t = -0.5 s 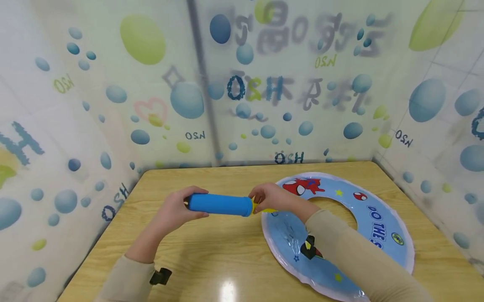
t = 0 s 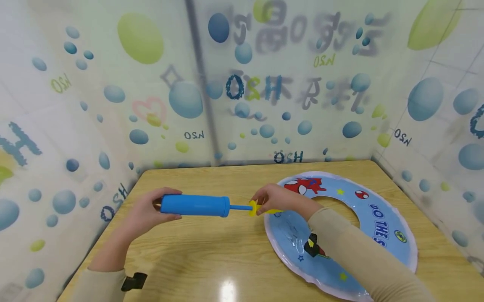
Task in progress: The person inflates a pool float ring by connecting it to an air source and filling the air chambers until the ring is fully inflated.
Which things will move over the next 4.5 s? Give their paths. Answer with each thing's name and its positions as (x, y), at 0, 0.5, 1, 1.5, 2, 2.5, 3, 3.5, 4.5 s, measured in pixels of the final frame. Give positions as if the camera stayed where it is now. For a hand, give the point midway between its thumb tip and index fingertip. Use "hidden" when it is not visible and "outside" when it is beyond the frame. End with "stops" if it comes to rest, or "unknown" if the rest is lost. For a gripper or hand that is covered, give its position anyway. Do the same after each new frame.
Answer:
blue hand air pump with yellow nozzle: (203, 206) (187, 206) (199, 207) (224, 208) (213, 206) (188, 208) (181, 210) (205, 208) (205, 205)
left hand: (177, 204) (159, 203) (175, 205) (203, 207) (190, 204) (161, 205) (153, 206) (182, 207) (180, 205)
right hand: (250, 208) (256, 210) (255, 211) (248, 212) (249, 212) (254, 212) (258, 215) (251, 209) (250, 207)

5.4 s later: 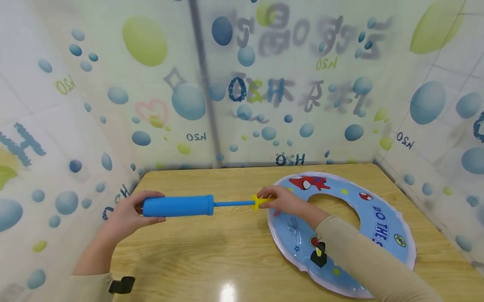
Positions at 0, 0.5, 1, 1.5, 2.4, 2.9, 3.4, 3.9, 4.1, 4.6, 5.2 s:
blue hand air pump with yellow nozzle: (187, 206) (207, 205) (218, 203) (195, 204) (194, 206) (220, 207) (209, 200) (188, 204) (184, 208) (207, 207) (227, 211)
light blue Spider-Man pool float ring: (367, 211) (360, 208) (353, 205) (353, 203) (356, 198) (351, 198) (353, 197) (357, 195) (359, 194) (356, 196) (355, 197)
left hand: (160, 206) (184, 206) (195, 203) (170, 202) (168, 204) (197, 205) (185, 197) (160, 201) (157, 204) (185, 203) (205, 208)
right hand: (254, 203) (246, 205) (239, 205) (242, 206) (248, 208) (243, 209) (248, 206) (255, 210) (259, 212) (250, 211) (251, 215)

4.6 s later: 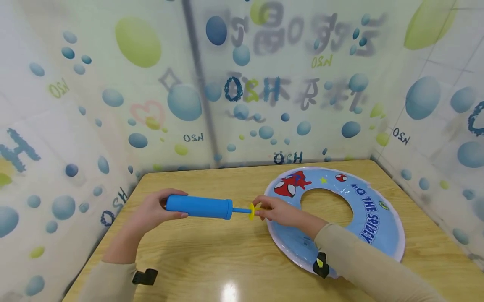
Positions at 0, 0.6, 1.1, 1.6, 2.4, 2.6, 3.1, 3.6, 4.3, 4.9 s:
blue hand air pump with yellow nozzle: (206, 207) (225, 212) (207, 212) (190, 214) (231, 215) (231, 216) (213, 215) (191, 218) (219, 208) (213, 209)
light blue Spider-Man pool float ring: (353, 193) (352, 194) (361, 192) (365, 192) (358, 193) (358, 193) (364, 193) (366, 192) (355, 194) (353, 194)
left hand: (183, 204) (203, 209) (181, 210) (166, 212) (209, 214) (209, 215) (188, 215) (166, 216) (198, 208) (190, 209)
right hand: (248, 211) (249, 214) (260, 215) (264, 215) (253, 217) (254, 217) (263, 217) (264, 216) (247, 210) (248, 211)

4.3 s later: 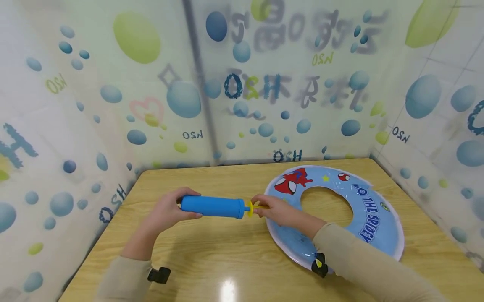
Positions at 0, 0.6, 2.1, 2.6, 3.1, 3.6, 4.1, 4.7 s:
blue hand air pump with yellow nozzle: (219, 206) (212, 207) (221, 210) (214, 205) (192, 207) (198, 206) (222, 207) (208, 209)
left hand: (197, 205) (190, 207) (199, 209) (190, 203) (164, 203) (172, 204) (199, 206) (182, 207)
right hand: (247, 208) (247, 209) (247, 210) (251, 207) (260, 207) (257, 207) (248, 208) (248, 211)

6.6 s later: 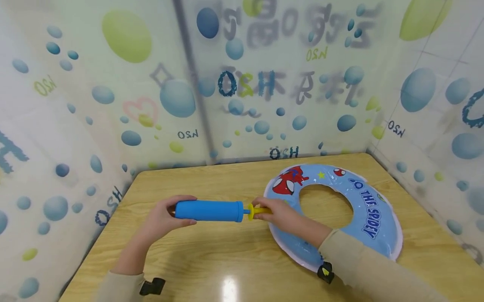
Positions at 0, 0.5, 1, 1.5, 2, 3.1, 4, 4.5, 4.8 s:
blue hand air pump with yellow nozzle: (216, 211) (194, 211) (198, 210) (222, 209) (222, 213) (196, 208) (224, 209) (205, 208) (195, 208)
light blue Spider-Man pool float ring: (353, 188) (360, 187) (363, 185) (357, 187) (354, 187) (362, 184) (352, 186) (355, 184) (358, 183)
left hand: (192, 209) (167, 210) (172, 209) (200, 208) (199, 213) (170, 208) (202, 208) (181, 206) (169, 207)
right hand: (248, 213) (258, 211) (261, 209) (251, 210) (250, 213) (261, 208) (247, 208) (253, 207) (259, 206)

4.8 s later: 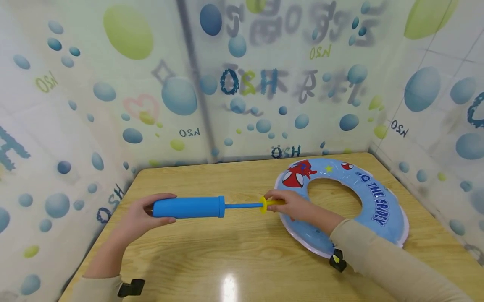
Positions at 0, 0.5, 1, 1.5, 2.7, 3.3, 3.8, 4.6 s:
blue hand air pump with yellow nozzle: (197, 207) (195, 210) (221, 205) (229, 208) (198, 206) (224, 204) (220, 208) (192, 210)
left hand: (171, 205) (170, 208) (200, 205) (207, 207) (173, 206) (203, 204) (198, 207) (166, 208)
right hand: (261, 205) (265, 205) (257, 204) (254, 207) (263, 204) (252, 205) (252, 209) (263, 209)

